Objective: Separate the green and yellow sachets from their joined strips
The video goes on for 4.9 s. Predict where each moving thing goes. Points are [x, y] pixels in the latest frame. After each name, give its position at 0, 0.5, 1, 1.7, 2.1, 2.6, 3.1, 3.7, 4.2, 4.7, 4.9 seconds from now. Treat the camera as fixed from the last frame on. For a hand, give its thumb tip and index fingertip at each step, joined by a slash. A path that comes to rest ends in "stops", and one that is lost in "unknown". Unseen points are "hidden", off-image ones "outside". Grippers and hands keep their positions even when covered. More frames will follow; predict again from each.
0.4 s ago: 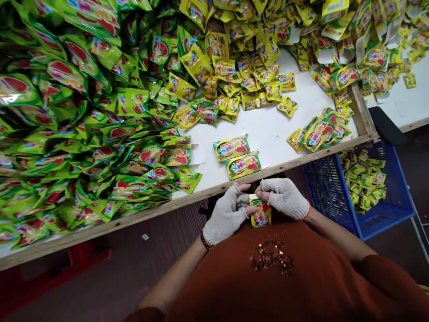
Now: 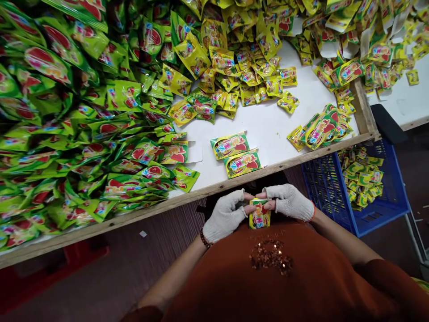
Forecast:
small green-yellow watermelon carton: [259, 214] [282, 177] [292, 129] [292, 129] [292, 129] [292, 129] [292, 129] hidden hidden hidden hidden
small green-yellow watermelon carton: [243, 164] [246, 162] [243, 159] [239, 156] [233, 160] [235, 163] [235, 165] [296, 131] stops
small green-yellow watermelon carton: [230, 146] [230, 146] [230, 146] [230, 146] [230, 146] [230, 146] [230, 146] [234, 136] [228, 160] [223, 167] [222, 169]
left hand: [255, 206]/[254, 203] [246, 178]/[243, 180] [256, 161]/[254, 152] [236, 158]/[227, 148] [224, 156]/[217, 142] [224, 156]/[226, 158] [224, 173]/[233, 168] [237, 141]/[231, 138] [224, 165]/[219, 146] [215, 161]/[207, 148] [215, 163]/[220, 160]
right hand: [262, 206]/[254, 202] [291, 162]/[282, 163] [271, 153]/[265, 148] [249, 156]/[250, 146] [238, 154]/[231, 145] [232, 156]/[228, 154] unknown

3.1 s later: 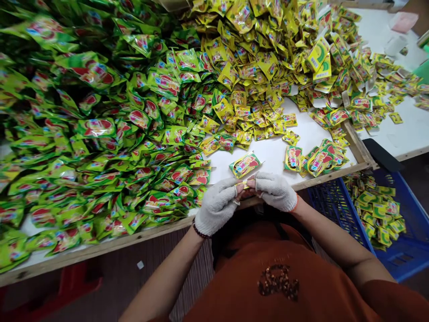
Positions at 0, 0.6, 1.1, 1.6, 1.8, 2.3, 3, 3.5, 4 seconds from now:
small green-yellow watermelon carton: [246, 189] [300, 159] stops
small green-yellow watermelon carton: [245, 165] [247, 164] [243, 183] [239, 188] [238, 189] [238, 190] [315, 156] [299, 155] [312, 148]
left hand: [239, 193]/[247, 189] [250, 167]/[245, 165] [239, 187]/[236, 171] [232, 183]/[227, 172] [233, 184]/[236, 183] [231, 194]/[237, 187] [266, 159]/[259, 158] [302, 162]/[287, 148] [317, 153]/[312, 149]

